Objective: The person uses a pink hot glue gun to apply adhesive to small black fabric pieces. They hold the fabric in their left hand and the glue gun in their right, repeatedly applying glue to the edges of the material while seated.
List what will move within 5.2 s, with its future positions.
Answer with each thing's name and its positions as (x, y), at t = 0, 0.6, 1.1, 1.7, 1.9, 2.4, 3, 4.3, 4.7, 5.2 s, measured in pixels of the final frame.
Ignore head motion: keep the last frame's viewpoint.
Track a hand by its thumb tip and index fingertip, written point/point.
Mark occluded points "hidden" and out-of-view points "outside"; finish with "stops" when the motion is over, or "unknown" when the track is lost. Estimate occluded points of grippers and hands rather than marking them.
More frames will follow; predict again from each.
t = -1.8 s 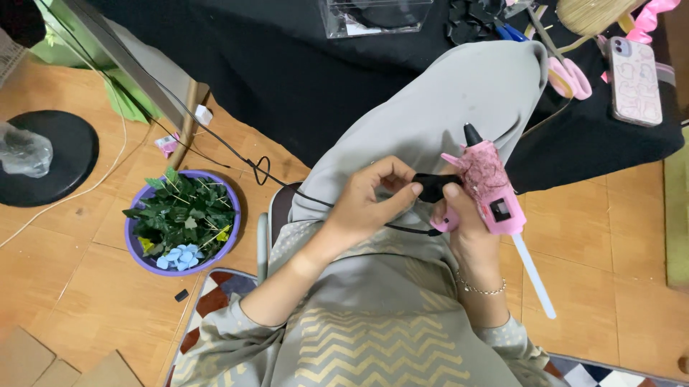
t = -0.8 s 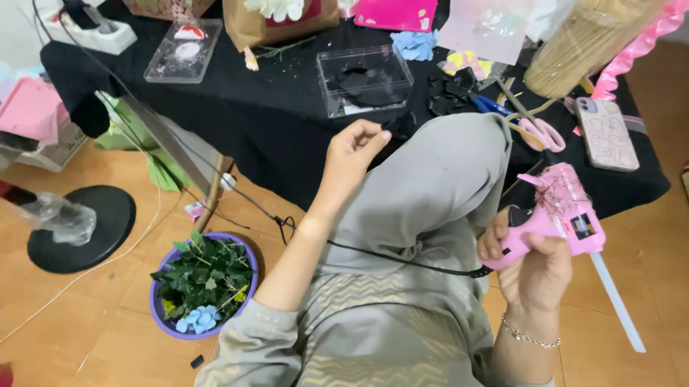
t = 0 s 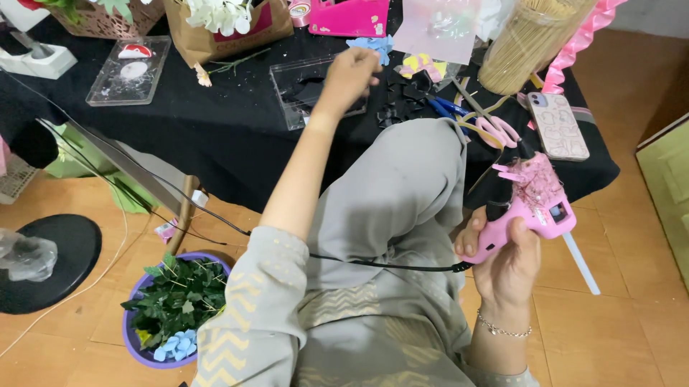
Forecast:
pink hot glue gun: (533, 199) (529, 200) (515, 203) (476, 221) (453, 224) (453, 226) (447, 227) (403, 251) (408, 248) (400, 255)
black fabric strip: hidden hidden (314, 70) (325, 219) (365, 250) (389, 257) (374, 245) (339, 235) (338, 237) (329, 235)
left hand: (374, 57)/(377, 62) (330, 75)/(308, 113) (297, 59)/(317, 51) (317, 221)/(321, 224) (354, 254)/(357, 259) (353, 236)/(362, 214) (362, 247)/(369, 233) (324, 230)/(331, 215) (323, 229)/(331, 215) (315, 225)/(324, 214)
right hand: (517, 220)/(489, 213) (512, 219)/(488, 213) (496, 224)/(484, 208) (430, 244)/(433, 214) (409, 247)/(413, 221) (396, 255)/(414, 226) (404, 248)/(412, 224) (388, 265)/(387, 257) (393, 263)/(394, 258) (390, 270)/(385, 253)

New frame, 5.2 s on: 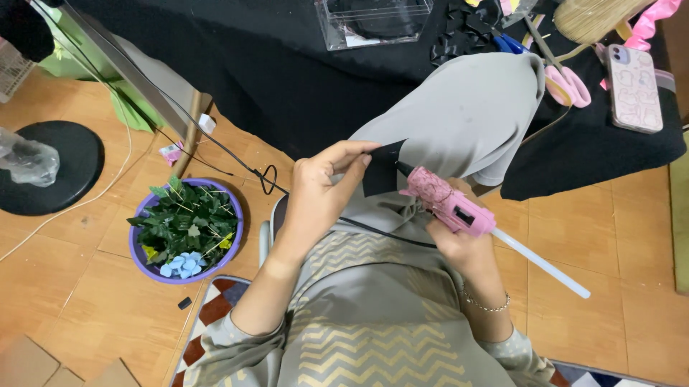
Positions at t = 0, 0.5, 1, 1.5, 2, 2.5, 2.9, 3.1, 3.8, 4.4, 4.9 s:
pink hot glue gun: (447, 204) (445, 203) (449, 200) (474, 190) (493, 193) (491, 195) (491, 193) (492, 193) (482, 192) (476, 193) (477, 196)
black fabric strip: (382, 170) (383, 172) (382, 172) (391, 178) (419, 216) (421, 218) (421, 219) (421, 219) (418, 220) (417, 221) (411, 225)
left hand: (367, 157)/(380, 145) (368, 159)/(382, 146) (366, 158)/(380, 145) (381, 169)/(391, 155) (407, 201)/(411, 192) (412, 200)/(424, 200) (411, 200)/(430, 203) (410, 201)/(430, 202) (411, 203)/(428, 201) (416, 201)/(423, 205) (414, 199)/(419, 205)
right hand: (432, 219)/(430, 200) (433, 220)/(429, 214) (434, 213)/(431, 211) (440, 209)/(439, 197) (452, 195)/(449, 191) (449, 198)/(445, 184) (447, 197)/(445, 187) (448, 198)/(448, 187) (434, 197)/(437, 185) (427, 200)/(436, 203) (429, 198)/(432, 185)

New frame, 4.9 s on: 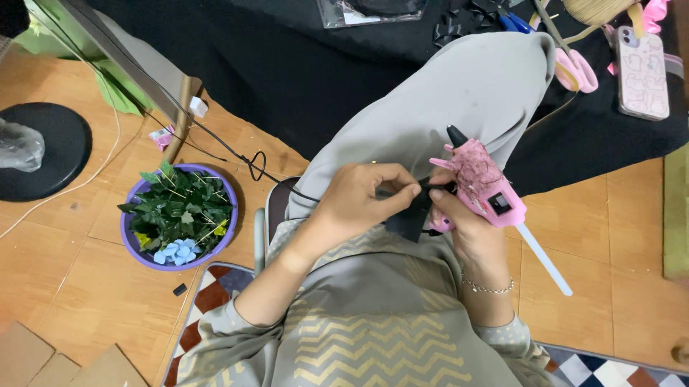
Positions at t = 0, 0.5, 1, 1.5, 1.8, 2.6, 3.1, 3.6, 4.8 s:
pink hot glue gun: (480, 185) (478, 191) (470, 188) (467, 188) (467, 187) (536, 170) (532, 169) (429, 181) (387, 149)
black fabric strip: (411, 214) (404, 222) (409, 219) (408, 217) (405, 217) (424, 170) (358, 136) outside outside
left hand: (415, 187)/(419, 194) (412, 190)/(417, 197) (417, 191)/(422, 196) (420, 195)/(421, 190) (419, 196)/(420, 192) (400, 166)/(398, 160) (334, 152)/(324, 150) outside outside
right hand: (430, 186)/(434, 173) (432, 200)/(425, 190) (418, 197)/(426, 185) (411, 193)/(423, 183) (415, 189)/(420, 183) (492, 189)/(467, 163) (491, 178)/(456, 158) (436, 173)/(423, 148) (398, 132)/(384, 131)

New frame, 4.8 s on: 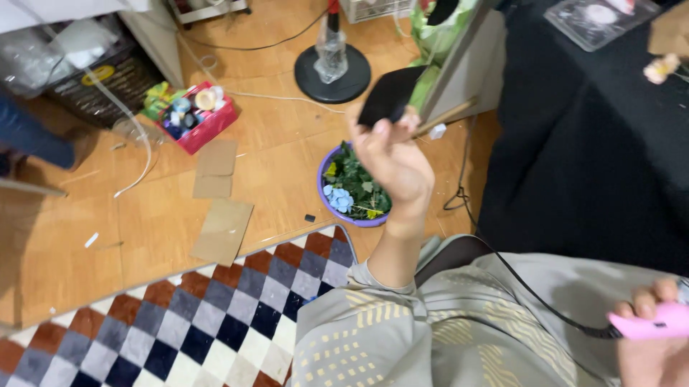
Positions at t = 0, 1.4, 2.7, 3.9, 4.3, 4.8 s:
pink hot glue gun: (662, 320) outside outside outside outside outside
black fabric strip: (389, 97) outside (663, 357) (685, 378) (685, 380) (688, 374)
left hand: (389, 125)/(379, 113) outside (688, 348)/(688, 351) outside/(688, 371) (673, 385)/outside outside
right hand: outside/(676, 307) outside (675, 372)/(683, 370) outside outside outside

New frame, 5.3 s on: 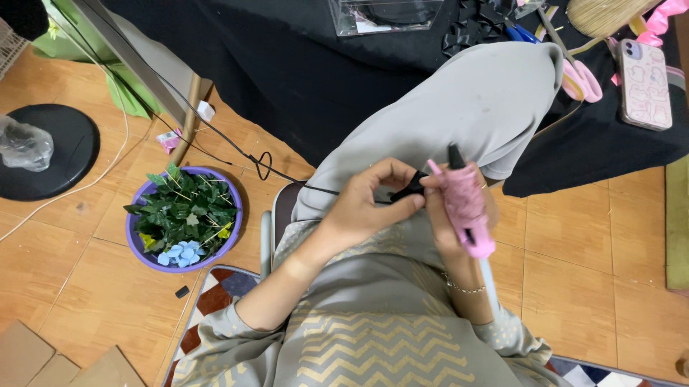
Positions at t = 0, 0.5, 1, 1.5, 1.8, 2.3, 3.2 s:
pink hot glue gun: (465, 206) (490, 177) (487, 176) (483, 178) (488, 182) (488, 191) (474, 203)
right hand: (428, 176)/(426, 173) (440, 179)/(445, 163) (437, 176)/(441, 170) (428, 181)/(443, 169) (436, 178)/(450, 171) (436, 181)/(445, 181) (429, 187)/(430, 184)

